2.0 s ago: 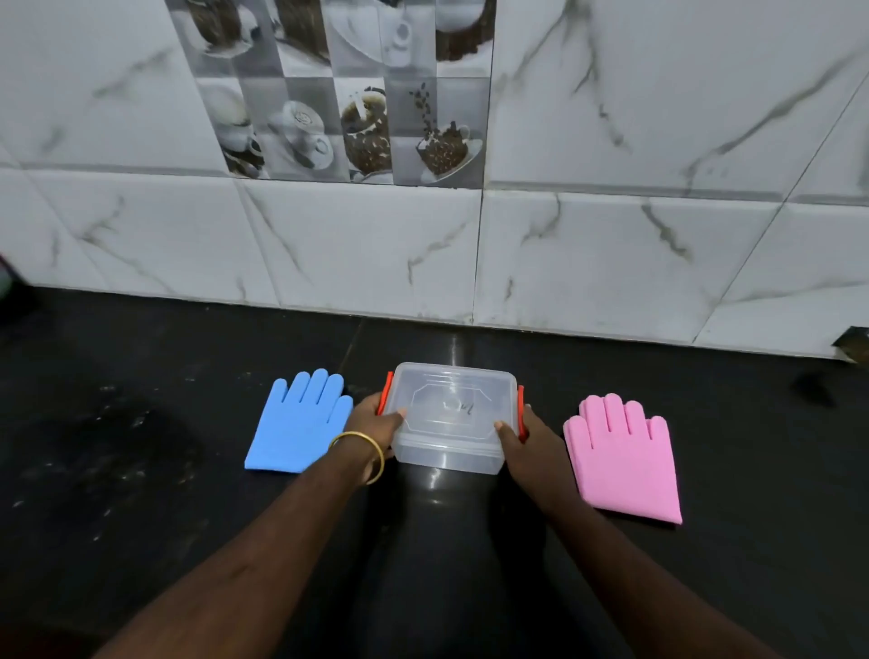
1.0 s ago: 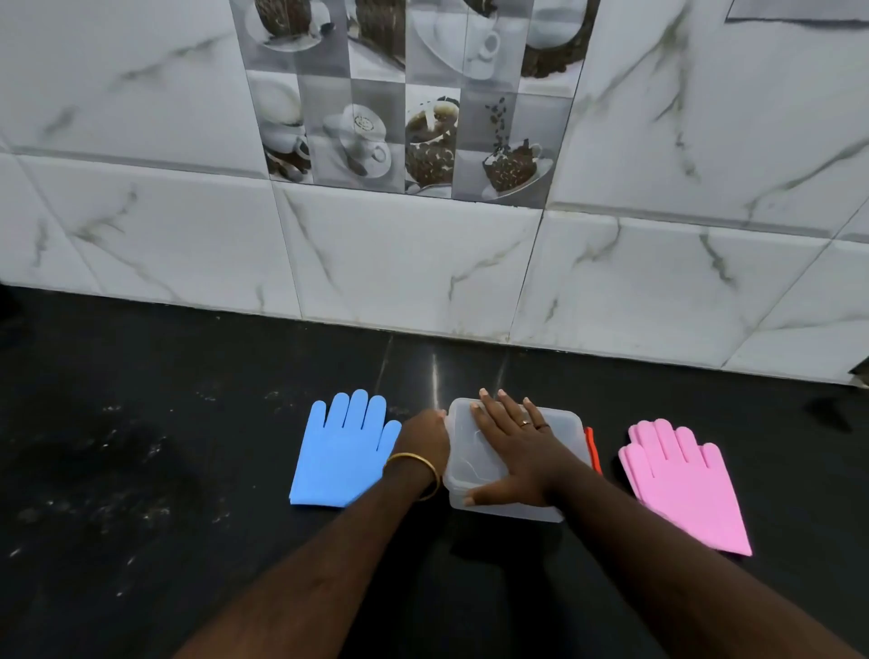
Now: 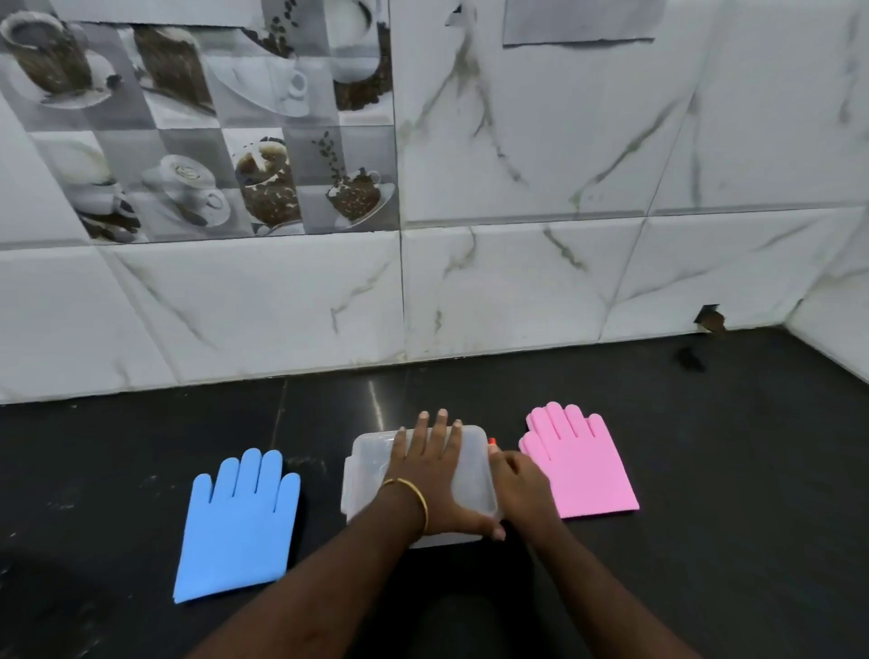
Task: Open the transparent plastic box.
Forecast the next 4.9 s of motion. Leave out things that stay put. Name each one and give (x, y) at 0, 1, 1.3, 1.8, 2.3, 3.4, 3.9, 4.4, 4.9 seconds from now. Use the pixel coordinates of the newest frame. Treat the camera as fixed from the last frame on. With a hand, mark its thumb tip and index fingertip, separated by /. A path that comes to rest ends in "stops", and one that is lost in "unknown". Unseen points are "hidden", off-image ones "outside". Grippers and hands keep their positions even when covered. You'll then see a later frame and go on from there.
clear plastic box with red latches: (422, 496) (417, 495) (418, 497) (420, 497) (422, 495) (420, 477) stops
clear plastic lid: (420, 477) (420, 477) (415, 473) (417, 472) (417, 471) (411, 433) (410, 388) (407, 338) (407, 367)
left hand: (497, 533)/(458, 417) (444, 447)/(400, 395) (330, 469)/(346, 490) (349, 491)/(359, 493) (360, 490)/(360, 491) (348, 440)/(347, 431) (353, 385)/(352, 381) (322, 328)/(340, 353) (351, 389)/(347, 383)
right hand: (491, 447)/(487, 463) (478, 427)/(490, 432) (364, 544)/(351, 418) (372, 543)/(330, 446) (376, 538)/(345, 460) (410, 392)/(446, 350) (467, 372)/(468, 376) (474, 324)/(466, 332) (466, 378)/(466, 367)

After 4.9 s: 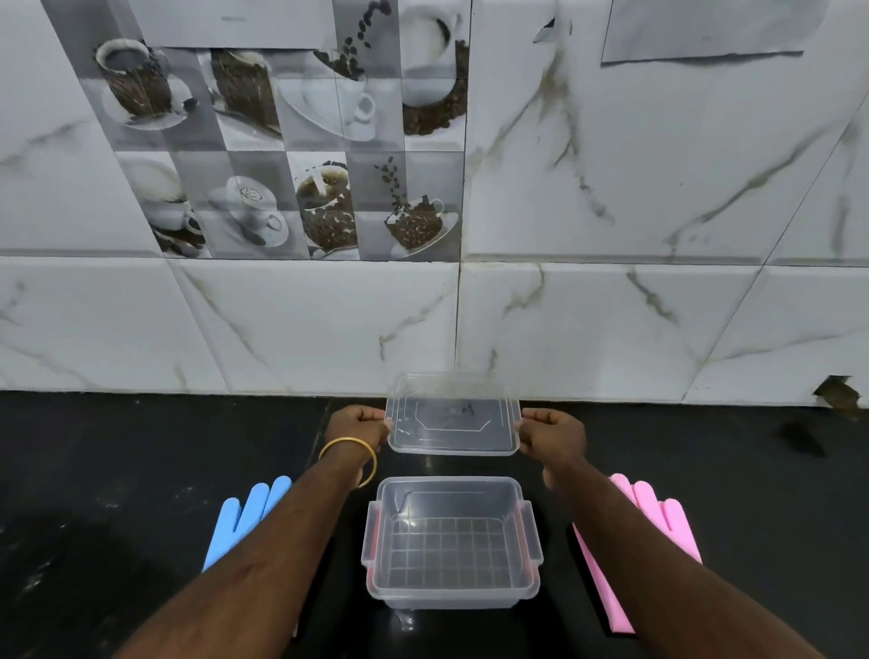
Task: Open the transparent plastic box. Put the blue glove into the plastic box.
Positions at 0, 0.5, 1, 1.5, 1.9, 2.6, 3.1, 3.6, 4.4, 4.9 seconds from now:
clear plastic lid: (454, 414) (447, 449) stops
blue rubber glove: (244, 526) (244, 526) (244, 526) (261, 564) (264, 562) (263, 534) (267, 455) (419, 486) (439, 520) (440, 530)
left hand: (391, 430)/(387, 423) (396, 476)/(387, 466) (355, 466)/(339, 464) (228, 553)/(201, 559) (220, 599)/(192, 604) (246, 557)/(250, 554) (187, 532)/(341, 487) (358, 446)/(400, 447) (422, 536)/(437, 522) (425, 542)/(442, 541)
right hand: (519, 434)/(520, 421) (514, 474)/(504, 462) (486, 455)/(494, 455) (259, 565)/(279, 525) (244, 626)/(295, 602) (251, 541)/(273, 529) (290, 458)/(293, 443) (452, 489)/(449, 469) (500, 533)/(489, 500) (485, 537)/(473, 524)

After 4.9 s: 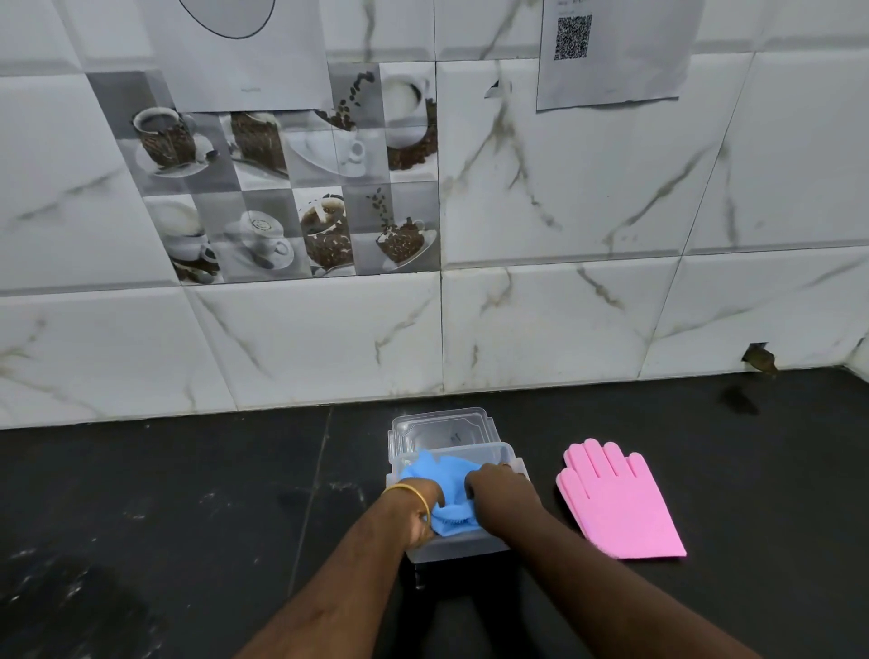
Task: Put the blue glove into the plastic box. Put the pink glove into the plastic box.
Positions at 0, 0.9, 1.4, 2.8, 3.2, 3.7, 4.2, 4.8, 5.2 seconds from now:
blue rubber glove: (445, 492) (461, 504) (460, 512) (465, 520) (482, 535) stops
pink rubber glove: (619, 503) (619, 503) (619, 503) (619, 503) (619, 503) (613, 500) (615, 502) (642, 447) (556, 391)
left hand: (434, 505)/(448, 500) (431, 513)/(450, 508) (447, 531)/(445, 498) (447, 521)/(455, 493) (532, 477)/(523, 457) (621, 530)/(580, 498) (630, 531)/(613, 535) (675, 455)/(655, 454) (542, 436)/(631, 419)
right hand: (484, 493)/(473, 487) (485, 498)/(479, 495) (484, 511)/(472, 501) (481, 505)/(475, 491) (538, 474)/(529, 463) (661, 515)/(672, 500) (655, 525)/(659, 524) (674, 441)/(658, 432) (596, 392)/(577, 378)

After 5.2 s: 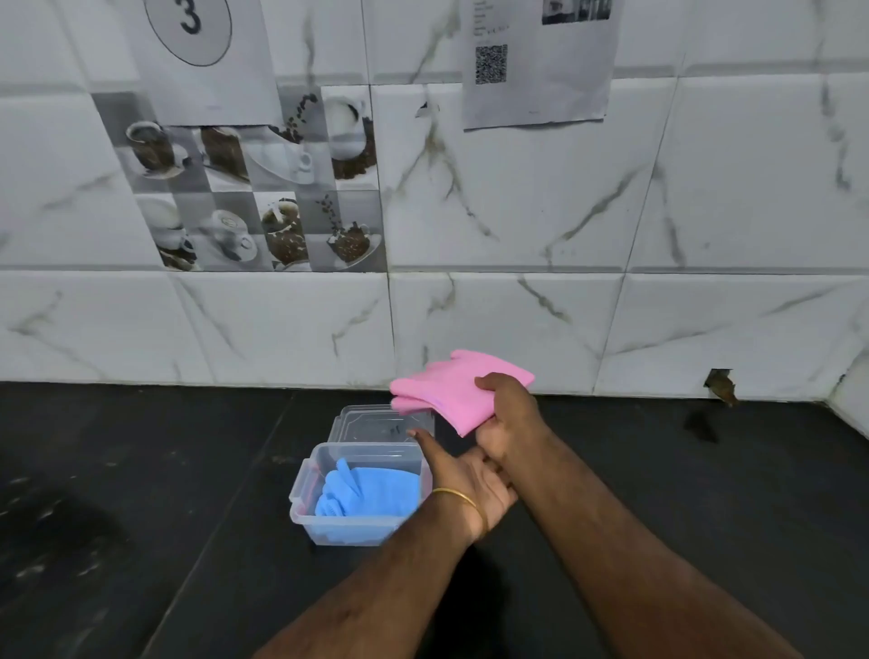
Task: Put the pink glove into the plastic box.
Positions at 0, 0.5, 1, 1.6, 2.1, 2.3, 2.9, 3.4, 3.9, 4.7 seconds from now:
pink rubber glove: (459, 389) (367, 440) (362, 470) (356, 474) (367, 478) (373, 484) (372, 495) (372, 490) stops
left hand: (417, 424)/(509, 418) (307, 395)/(346, 408) (357, 489)/(357, 479) (347, 477)/(354, 474) (346, 481)/(364, 464) (342, 488)/(359, 470) (353, 512)/(368, 467) (356, 480)/(372, 463) (365, 514)/(369, 475) (341, 407)/(338, 411)
right hand: (475, 389)/(471, 377) (395, 439)/(393, 425) (405, 461)/(410, 428) (384, 480)/(377, 463) (396, 488)/(382, 470) (395, 493)/(386, 475) (381, 484)/(378, 470) (389, 482)/(384, 467) (391, 490)/(391, 475) (424, 421)/(431, 414)

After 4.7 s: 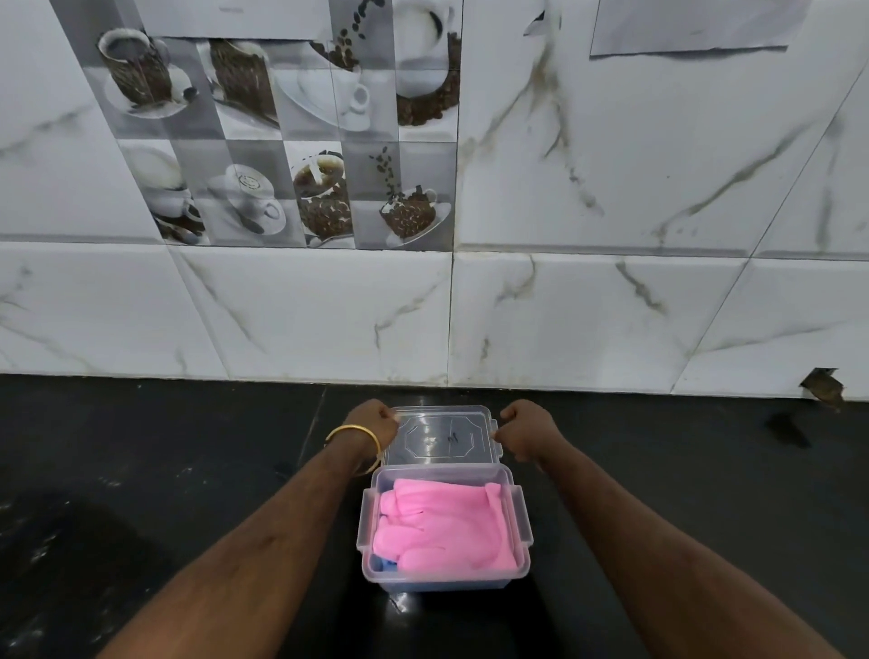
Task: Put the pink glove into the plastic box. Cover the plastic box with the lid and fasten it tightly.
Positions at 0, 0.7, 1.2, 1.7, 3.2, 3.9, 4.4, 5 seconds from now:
clear plastic lid: (441, 436) (441, 432) (442, 378) (451, 446) (446, 519) (442, 518) (440, 509) (442, 510)
left hand: (396, 419)/(392, 423) (388, 417)/(384, 438) (348, 348)/(374, 376) (373, 453)/(365, 434) (384, 521)/(375, 472) (454, 541)/(411, 453) (381, 513)/(381, 534) (371, 513)/(364, 491)
right hand: (499, 437)/(502, 426) (489, 438)/(493, 440) (530, 353)/(511, 373) (520, 448)/(537, 436) (487, 498)/(517, 462) (443, 514)/(464, 454) (386, 504)/(387, 453) (380, 502)/(374, 463)

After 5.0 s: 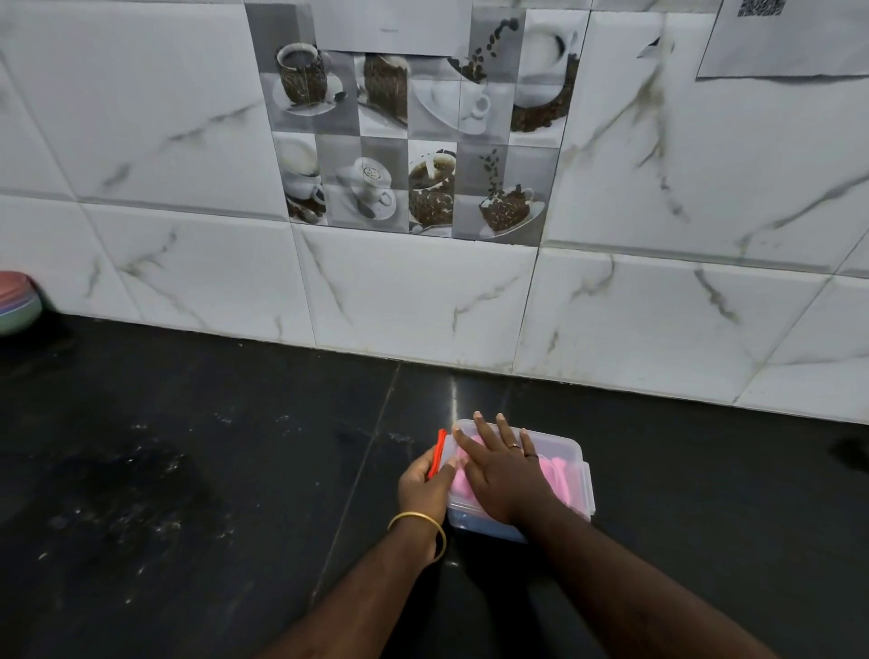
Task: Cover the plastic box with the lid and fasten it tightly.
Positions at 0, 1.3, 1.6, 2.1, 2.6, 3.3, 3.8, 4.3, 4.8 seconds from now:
clear plastic box with red latches: (513, 492) (514, 496) (514, 496) (515, 492) (515, 493) (511, 489) (510, 492) (508, 432) (509, 391)
clear plastic lid: (516, 472) (516, 477) (519, 477) (520, 474) (517, 476) (514, 474) (512, 476) (511, 415) (511, 375)
blue rubber glove: hidden hidden hidden hidden hidden hidden hidden (504, 462) (506, 416)
pink rubber glove: (515, 480) (530, 488) (530, 488) (529, 478) (524, 478) (520, 475) (524, 477) (518, 412) (519, 367)
left hand: (455, 464)/(447, 447) (522, 470)/(513, 414) (606, 526)/(573, 438) (604, 528)/(575, 437) (597, 531)/(575, 438) (588, 525)/(563, 429) (459, 473)/(431, 449) (456, 427)/(450, 420) (467, 380)/(458, 379)
right hand: (463, 456)/(456, 425) (549, 432)/(564, 403) (624, 479)/(605, 506) (593, 477)/(575, 491) (575, 466)/(570, 465) (572, 462)/(570, 467) (585, 505)/(592, 507) (570, 436)/(566, 443) (562, 389)/(562, 396)

